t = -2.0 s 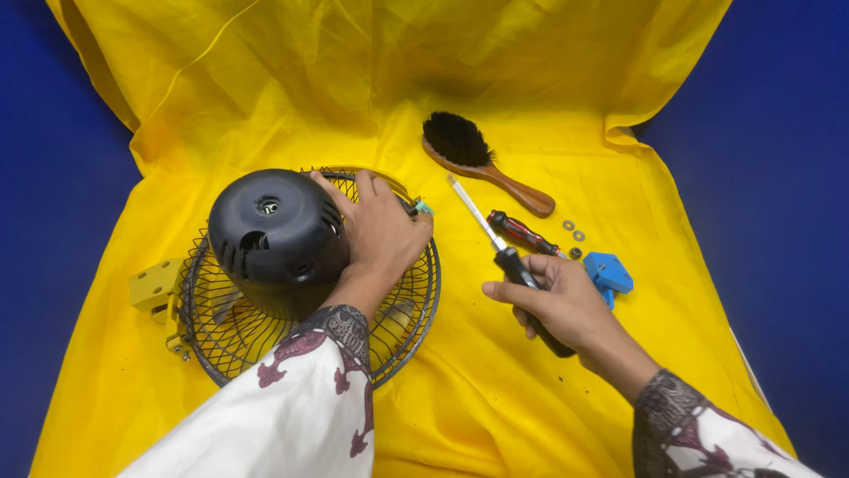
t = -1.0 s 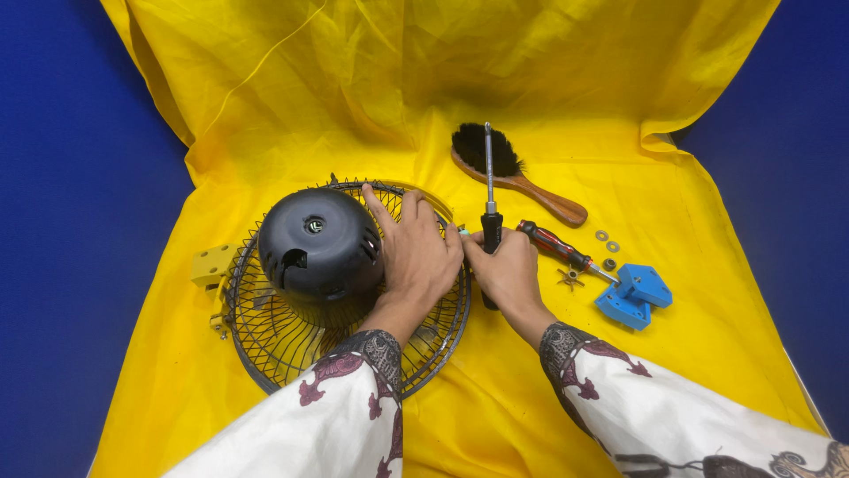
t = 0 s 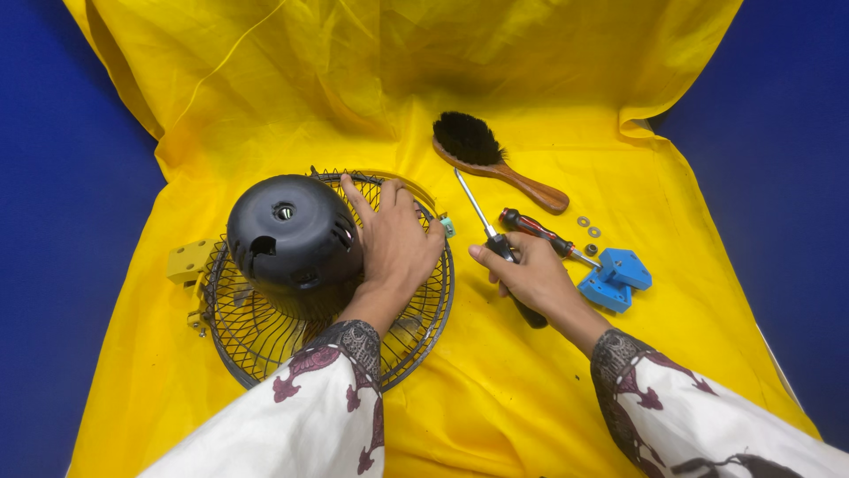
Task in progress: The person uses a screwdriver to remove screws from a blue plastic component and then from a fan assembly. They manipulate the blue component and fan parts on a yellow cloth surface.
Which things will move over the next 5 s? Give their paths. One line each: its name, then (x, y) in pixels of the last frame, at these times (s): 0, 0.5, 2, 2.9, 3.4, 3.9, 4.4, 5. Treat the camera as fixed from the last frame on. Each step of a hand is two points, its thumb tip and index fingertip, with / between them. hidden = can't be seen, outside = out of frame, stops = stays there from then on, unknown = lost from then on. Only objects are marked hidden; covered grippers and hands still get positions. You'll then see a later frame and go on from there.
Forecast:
black-handled screwdriver: (499, 247) (531, 302) (513, 306) (511, 306) (508, 302) stops
left hand: (434, 228)/(411, 215) (439, 240)/(449, 194) (445, 238)/(453, 223) (449, 239)/(453, 221) (448, 239)/(453, 221) (452, 240)/(460, 233) (449, 241)/(458, 234) (444, 241)/(455, 231)
right hand: (475, 252)/(490, 265) (515, 294)/(526, 330) (493, 296)/(507, 334) (492, 295)/(502, 333) (492, 288)/(494, 321) (490, 290)/(503, 334) (488, 291)/(497, 327) (485, 292)/(491, 323)

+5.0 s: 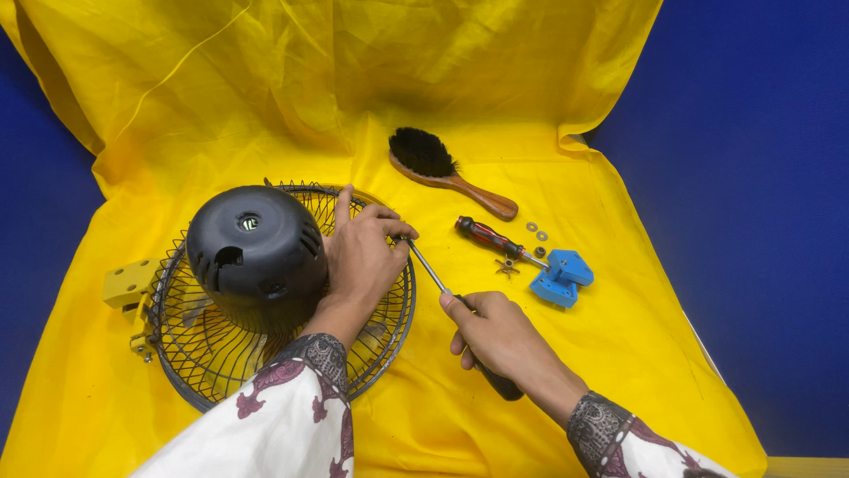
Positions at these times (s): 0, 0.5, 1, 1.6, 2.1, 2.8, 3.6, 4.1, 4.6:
left hand: (402, 249)/(413, 239) (401, 246)/(414, 236) (404, 245)/(414, 238) (404, 246)/(414, 237) (404, 246)/(414, 238) (402, 246)/(414, 236) (401, 249)/(396, 203) (401, 247)/(391, 203) (402, 256)/(395, 221)
right hand: (443, 297)/(450, 327) (446, 300)/(458, 324) (445, 297)/(456, 317) (446, 295)/(457, 315) (449, 296)/(458, 322) (451, 290)/(448, 317) (444, 302)/(456, 339) (457, 318)/(466, 323) (454, 312)/(467, 334)

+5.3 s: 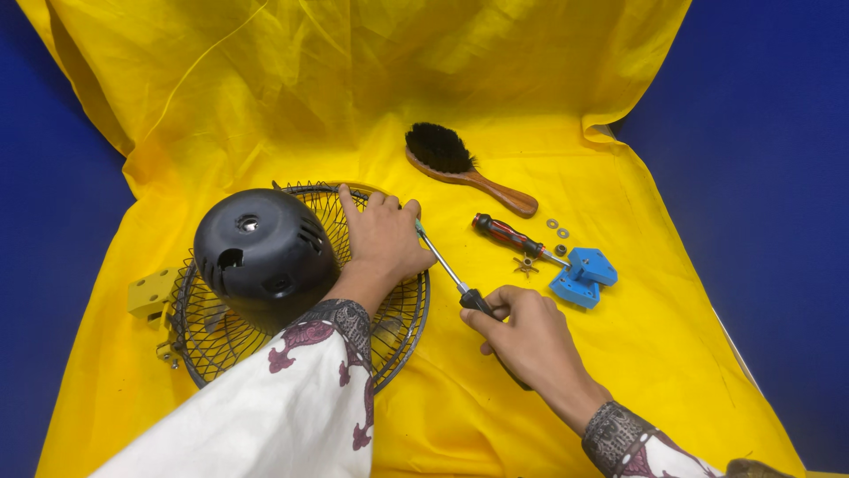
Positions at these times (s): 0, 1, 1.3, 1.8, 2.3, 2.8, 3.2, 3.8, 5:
black-handled screwdriver: (474, 303) (465, 309) (565, 256) (608, 232) (567, 228) (546, 235) (568, 249) (549, 264) (573, 254)
blue plastic bracket: (582, 276) (582, 276) (582, 276) (587, 248) (525, 222) (504, 232) (527, 252) (511, 264) (534, 250)
left hand: (429, 247)/(409, 213) (426, 256)/(410, 221) (420, 247)/(400, 171) (510, 263)/(508, 221) (502, 217)/(495, 210) (480, 220)/(483, 211) (503, 238)/(502, 223) (509, 285)/(519, 242) (516, 215)/(527, 237)
right hand: (467, 314)/(486, 324) (457, 303)/(459, 322) (547, 276)/(565, 266) (595, 245)/(610, 226) (552, 226)/(547, 219) (519, 238)/(523, 231) (535, 272)/(529, 251) (525, 284)/(517, 268) (540, 266)/(537, 255)

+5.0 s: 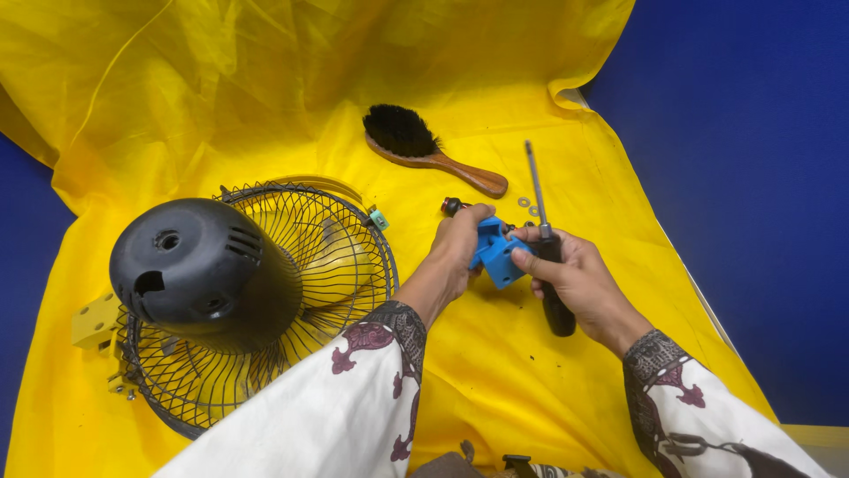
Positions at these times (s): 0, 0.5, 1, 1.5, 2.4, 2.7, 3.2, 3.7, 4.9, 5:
black-handled screwdriver: (548, 243) (520, 257) (529, 240) (521, 243) (495, 233) (495, 227) (484, 242) (485, 253) stops
blue plastic bracket: (496, 252) (483, 278) (462, 241) (423, 215) (389, 213) (391, 209) (385, 188) (385, 187) stops
left hand: (489, 206)/(502, 228) (486, 232)/(481, 254) (451, 195)/(458, 219) (418, 161)/(424, 188) (378, 157)/(391, 182) (375, 153)/(391, 184) (348, 138)/(381, 163) (343, 146)/(371, 131) (348, 138)/(364, 121) (349, 136)/(363, 119)
right hand: (515, 258)/(512, 246) (483, 269)/(496, 267) (493, 267)/(520, 229) (511, 261)/(511, 225) (513, 249)/(514, 223) (517, 252)/(514, 222) (502, 273)/(507, 253) (504, 282)/(507, 264) (524, 259)/(501, 278) (525, 268)/(509, 269)

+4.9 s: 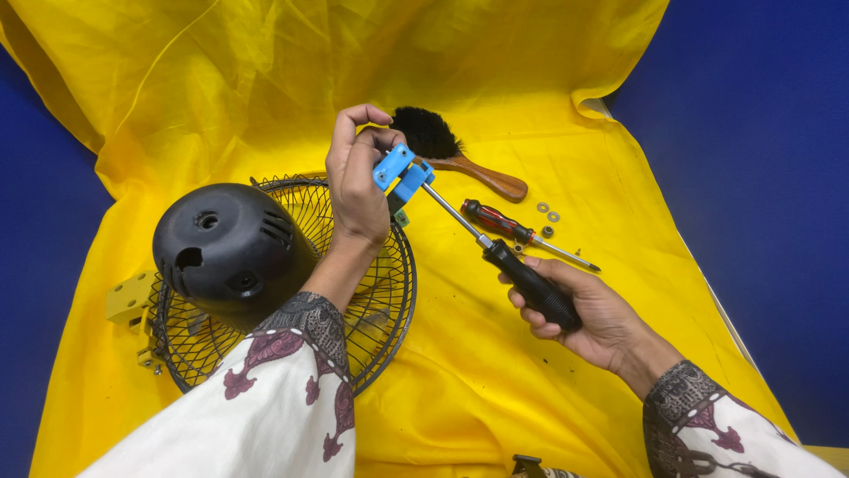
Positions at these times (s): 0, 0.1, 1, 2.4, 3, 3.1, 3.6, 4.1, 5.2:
black-handled screwdriver: (497, 254) (498, 250) (499, 254) (487, 251) (499, 249) (498, 247) (498, 239) (521, 239) (523, 242)
blue plastic bracket: (402, 174) (403, 172) (405, 183) (386, 188) (395, 191) (392, 189) (393, 185) (407, 193) (409, 189)
left hand: (368, 135)/(384, 119) (368, 133)/(383, 117) (369, 148)/(387, 133) (350, 147)/(384, 169) (365, 143)/(396, 169) (362, 139)/(392, 168) (362, 126)/(392, 157) (420, 198)/(439, 174) (430, 215)/(440, 181)
right hand: (536, 258)/(513, 277) (537, 267)/(521, 268) (538, 276)/(520, 259) (532, 270)/(508, 260) (563, 251)/(525, 271) (558, 246)/(520, 272) (555, 243)/(525, 265) (583, 237)/(554, 246) (577, 239)/(558, 255)

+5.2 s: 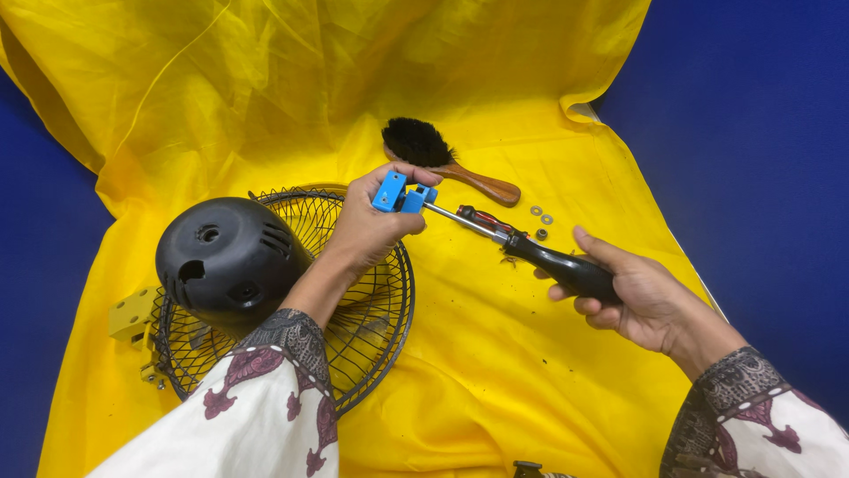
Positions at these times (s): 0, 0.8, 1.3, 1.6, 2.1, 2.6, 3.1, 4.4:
black-handled screwdriver: (517, 244) (515, 227) (522, 223) (531, 219) (518, 230) stops
blue plastic bracket: (402, 195) (393, 185) (401, 181) (407, 183) (401, 185) (398, 182) stops
left hand: (423, 221)/(432, 186) (418, 214)/(425, 173) (423, 208)/(433, 172) (429, 208)/(439, 174) (420, 213)/(434, 178) (416, 208)/(428, 174) stops
right hand: (570, 240)/(553, 256) (567, 253)/(559, 227) (582, 239)/(571, 230) (578, 249)/(587, 213) (569, 242)/(560, 225) (567, 238)/(547, 249) (587, 208)/(541, 239) (569, 250)/(555, 243)

